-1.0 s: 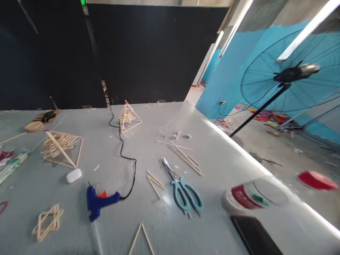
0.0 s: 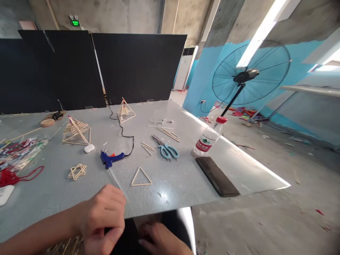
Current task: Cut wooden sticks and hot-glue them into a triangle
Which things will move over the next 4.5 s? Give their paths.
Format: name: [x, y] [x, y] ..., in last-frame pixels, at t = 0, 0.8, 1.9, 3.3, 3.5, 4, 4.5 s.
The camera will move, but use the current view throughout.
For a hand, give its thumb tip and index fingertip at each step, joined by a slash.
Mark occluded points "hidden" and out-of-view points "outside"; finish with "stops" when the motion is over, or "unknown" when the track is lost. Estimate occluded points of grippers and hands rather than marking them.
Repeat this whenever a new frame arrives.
blue hot glue gun: [110, 159] [110, 159] [158, 129] [161, 136] [169, 148] [166, 162] [168, 163]
left hand: [118, 226]/[113, 234] [107, 168]/[99, 178] [126, 158]/[125, 170] [123, 158]/[128, 161] [125, 171]/[128, 171] [143, 188]/[141, 184] [146, 187]/[145, 183]
right hand: [141, 245]/[139, 236] [167, 186]/[163, 181] [156, 131]/[158, 135] [157, 142]/[163, 137] [160, 148]/[162, 146] [159, 161]/[158, 158] [161, 163]/[158, 158]

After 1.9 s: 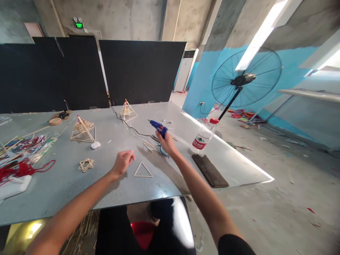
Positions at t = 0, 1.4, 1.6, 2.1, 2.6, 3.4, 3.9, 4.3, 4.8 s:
blue hot glue gun: [159, 128] [162, 134] [169, 145] [166, 157] stops
left hand: [131, 152]/[130, 163] [129, 153]/[132, 156] [130, 164]/[132, 165] [145, 179]/[144, 176] [148, 178]/[147, 175] [146, 177]/[145, 179] [146, 177]/[145, 178] [146, 177]/[145, 178] [136, 180]/[137, 173]
right hand: [157, 130]/[159, 133] [158, 139]/[163, 135] [160, 145]/[162, 143] [159, 156]/[158, 154] stops

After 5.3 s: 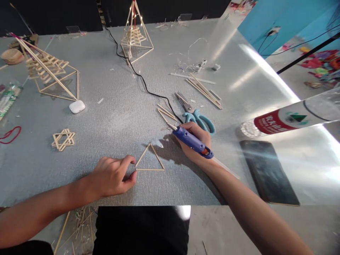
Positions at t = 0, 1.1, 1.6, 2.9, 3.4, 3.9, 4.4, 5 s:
blue hot glue gun: [192, 142] [130, 108] [121, 106] [127, 107] stops
right hand: [178, 137]/[177, 134] [136, 116]/[139, 104] [130, 112]/[130, 99] [167, 173]/[170, 167] stops

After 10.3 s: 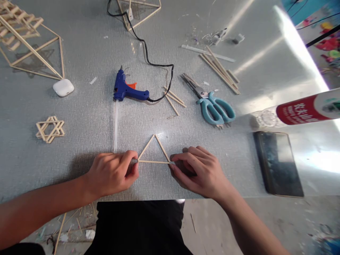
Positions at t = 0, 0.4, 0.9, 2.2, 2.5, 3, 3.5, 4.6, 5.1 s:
right hand: [173, 165]/[174, 161] [173, 166]/[174, 161] [173, 167]/[174, 162] [167, 133]/[157, 134] [167, 133]/[157, 134] [167, 133]/[157, 134] [183, 168]/[180, 158] [176, 169]/[175, 160] [175, 169]/[175, 160]

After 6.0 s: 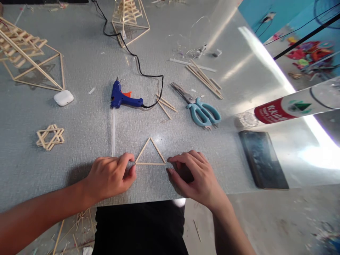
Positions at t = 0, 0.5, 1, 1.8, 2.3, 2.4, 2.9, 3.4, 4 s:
left hand: [131, 166]/[132, 163] [131, 166]/[132, 163] [131, 166]/[132, 162] [119, 156]/[112, 165] [102, 149]/[89, 165] [99, 151]/[86, 167] [106, 171]/[93, 186] [115, 182]/[100, 193] [128, 169]/[116, 177]
right hand: [172, 170]/[170, 162] [171, 170]/[170, 162] [172, 170]/[170, 162] [197, 160]/[194, 162] [193, 148]/[189, 147] [182, 136]/[179, 132] [144, 110]/[137, 99] [193, 129]/[189, 123] [177, 167]/[184, 172]

